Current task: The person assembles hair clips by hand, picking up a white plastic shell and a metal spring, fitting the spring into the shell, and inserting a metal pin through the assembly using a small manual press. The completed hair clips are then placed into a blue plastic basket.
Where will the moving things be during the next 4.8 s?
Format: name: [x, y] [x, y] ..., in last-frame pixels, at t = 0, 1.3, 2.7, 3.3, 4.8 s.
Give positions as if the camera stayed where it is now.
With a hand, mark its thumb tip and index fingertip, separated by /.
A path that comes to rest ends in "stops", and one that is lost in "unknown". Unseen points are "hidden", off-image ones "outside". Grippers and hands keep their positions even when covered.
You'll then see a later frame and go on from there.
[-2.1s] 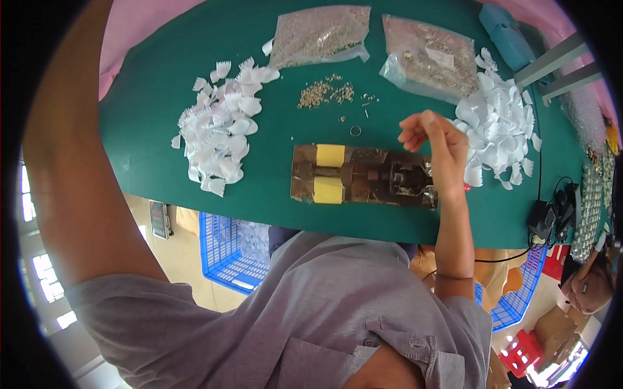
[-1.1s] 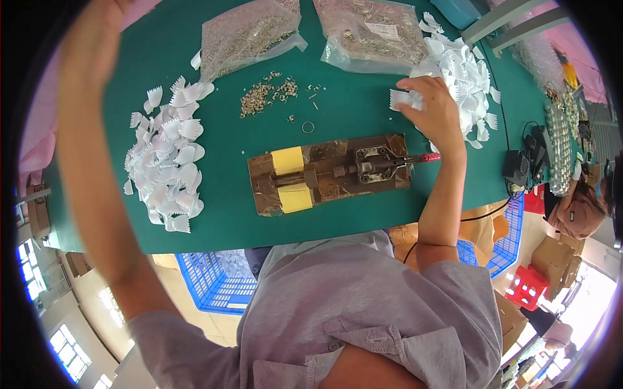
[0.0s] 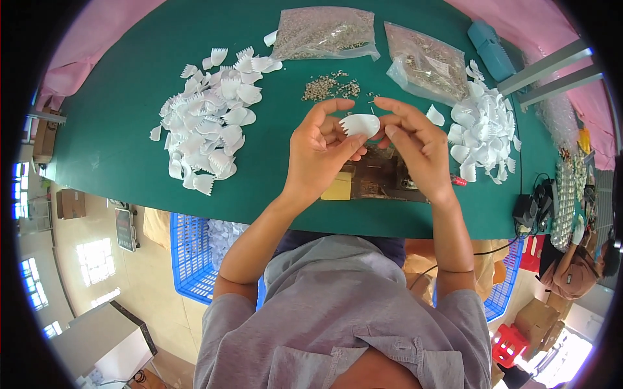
white plastic clip shell: [360, 124] [373, 125] [329, 160] [329, 162] [347, 172]
white plastic clip shell: hidden [232, 133] [340, 189] [334, 173] [341, 177]
left hand: [361, 138]/[351, 106] [228, 138]/[232, 117] [327, 193]/[332, 185] [318, 174]/[313, 151] [339, 184]/[342, 163]
right hand: [387, 130]/[375, 105] [387, 130]/[383, 116] [338, 161]/[337, 157] [341, 163]/[336, 156] [393, 101]/[392, 97]

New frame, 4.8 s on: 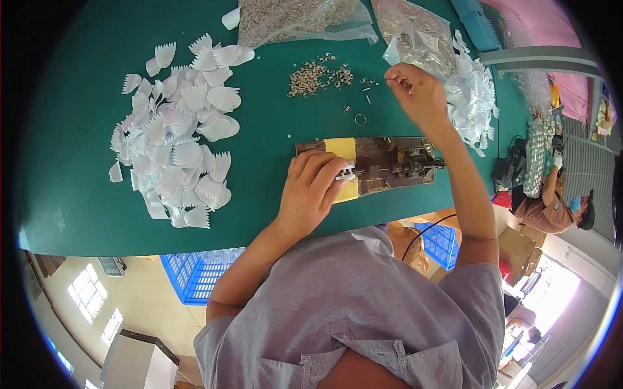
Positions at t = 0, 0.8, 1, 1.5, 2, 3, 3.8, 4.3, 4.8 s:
white plastic clip shell: [348, 166] [338, 161] [336, 161] [341, 161] [342, 164] [341, 163] [337, 163] [336, 165] [342, 164]
thin metal pin: [366, 89] [364, 86] [375, 86] [355, 170] hidden hidden hidden hidden [358, 172]
left hand: [343, 182]/[346, 163] [335, 177]/[336, 160] [334, 177]/[334, 160] [336, 173]/[337, 158] [338, 174]/[336, 160] [338, 175]/[336, 156] [340, 173]/[327, 131] [339, 175]/[325, 131] [339, 175]/[326, 142]
right hand: [387, 82]/[385, 77] [367, 78]/[370, 73] [373, 87]/[377, 81] [357, 160]/[356, 157] [354, 165]/[355, 163] [354, 163]/[354, 159] [350, 161]/[348, 159] [349, 165]/[346, 161] [331, 149]/[329, 143]

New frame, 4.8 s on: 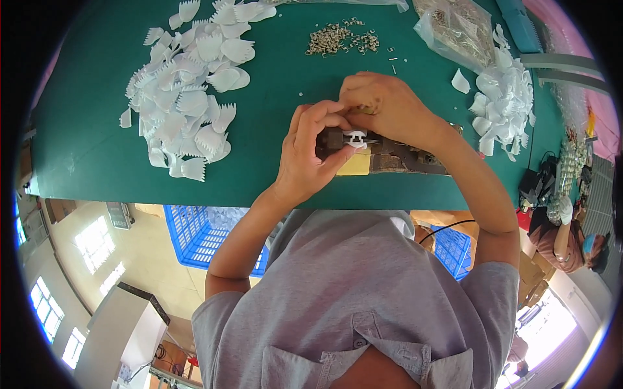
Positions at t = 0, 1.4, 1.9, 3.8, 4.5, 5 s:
small metal spring: hidden hidden hidden hidden [396, 78] [363, 135]
left hand: [351, 146]/[340, 105] [352, 144]/[347, 117] [350, 146]/[350, 130] [348, 148]/[348, 133] [352, 146]/[352, 130] [352, 144]/[353, 126]
right hand: [347, 116]/[346, 110] [352, 85]/[354, 81] [365, 135]/[372, 130] [413, 75]/[415, 72] [399, 85]/[396, 84] [373, 138]/[376, 133]

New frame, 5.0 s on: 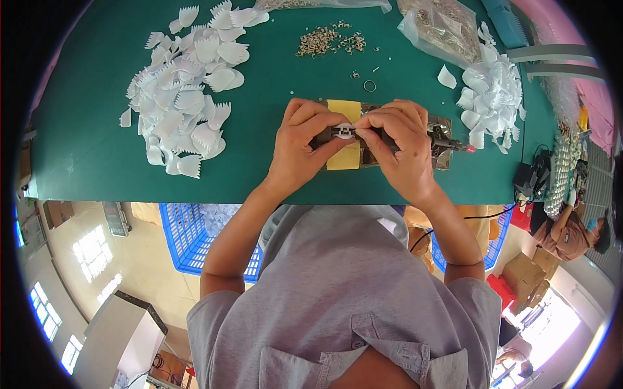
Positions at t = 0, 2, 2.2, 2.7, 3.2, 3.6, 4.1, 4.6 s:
white plastic clip shell: [220, 114] [220, 114] [220, 114] [224, 112] [269, 100] [306, 119] [344, 140] [346, 140]
white plastic clip shell: [447, 77] [447, 77] [447, 77] [447, 77] [447, 77] [438, 83] [378, 91] [341, 128]
red-handled press lever: [469, 149] [487, 150] [483, 151] [490, 154] [470, 149] stops
small metal spring: [352, 129] [342, 134] [337, 138] hidden hidden hidden hidden hidden
left hand: [343, 141]/[343, 122] [343, 140]/[337, 127] [351, 149]/[336, 132] [223, 135]/[217, 119] [246, 124]/[263, 100] [331, 162]/[350, 143] [329, 141]/[343, 114] [336, 146]/[331, 98]
right hand: [362, 132]/[365, 127] [522, 129]/[500, 139] [508, 134]/[500, 139] [506, 133]/[497, 134] [457, 93]/[460, 87] [433, 82]/[442, 77] [386, 95]/[381, 87] [358, 129]/[353, 122]

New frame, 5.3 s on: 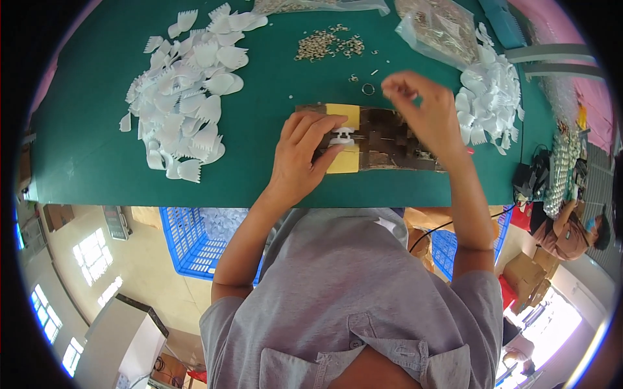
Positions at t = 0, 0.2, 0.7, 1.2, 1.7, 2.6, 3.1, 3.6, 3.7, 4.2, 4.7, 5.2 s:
thin metal pin: [374, 72] [376, 73] [366, 110] [355, 135] [356, 136] [360, 138] [360, 138] [360, 138] [360, 138] hidden hidden hidden
small metal spring: hidden hidden hidden hidden hidden hidden [373, 61] [380, 65] [371, 78] [344, 135] stops
left hand: [336, 147]/[341, 117] [338, 146]/[343, 124] [337, 149]/[344, 126] [336, 147]/[344, 125] [336, 146]/[344, 126] [342, 147]/[339, 130] unknown
right hand: [386, 95]/[386, 87] [382, 72]/[384, 67] [377, 112]/[371, 104] [362, 140]/[360, 134] [365, 142]/[361, 134] [383, 51]/[380, 47] [380, 60]/[383, 58] [383, 65]/[381, 61] [376, 78]/[377, 75] [350, 130]/[356, 127] [351, 128]/[356, 128] [351, 136]/[355, 134]

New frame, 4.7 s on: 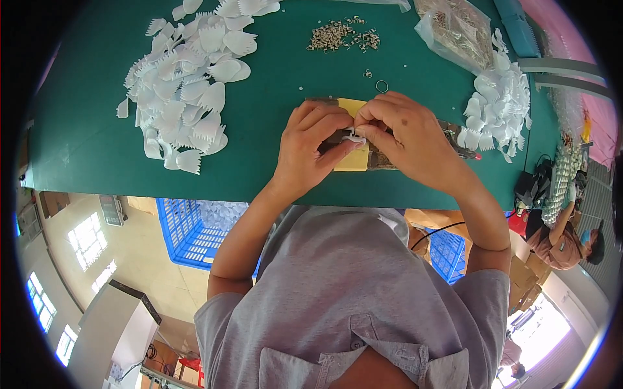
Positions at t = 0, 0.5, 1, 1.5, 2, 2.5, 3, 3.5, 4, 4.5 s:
white plastic clip shell: hidden hidden [213, 97] [213, 97] [213, 97] [213, 97] [208, 89] [257, 104] [306, 122] [349, 141]
white plastic clip shell: hidden hidden hidden hidden hidden hidden [470, 104] [472, 100] [407, 82] [407, 87]
red-handled press lever: [477, 157] [477, 157] [477, 157] [480, 156] [496, 160] [490, 157] [476, 156] stops
left hand: [355, 145]/[349, 126] [349, 142]/[348, 125] [358, 144]/[348, 127] [349, 140]/[349, 129] [351, 141]/[347, 126] [192, 181]/[177, 164] [211, 94]/[211, 58] [344, 156]/[362, 150] [343, 150]/[361, 139] [343, 143]/[347, 117]
right hand: [362, 126]/[366, 126] [361, 135]/[366, 132] [361, 130]/[361, 122] [480, 148]/[480, 145] [529, 145]/[512, 149] [505, 142]/[496, 141] [496, 137]/[489, 134] [468, 106]/[469, 87] [416, 95]/[415, 85] [411, 93]/[406, 76]

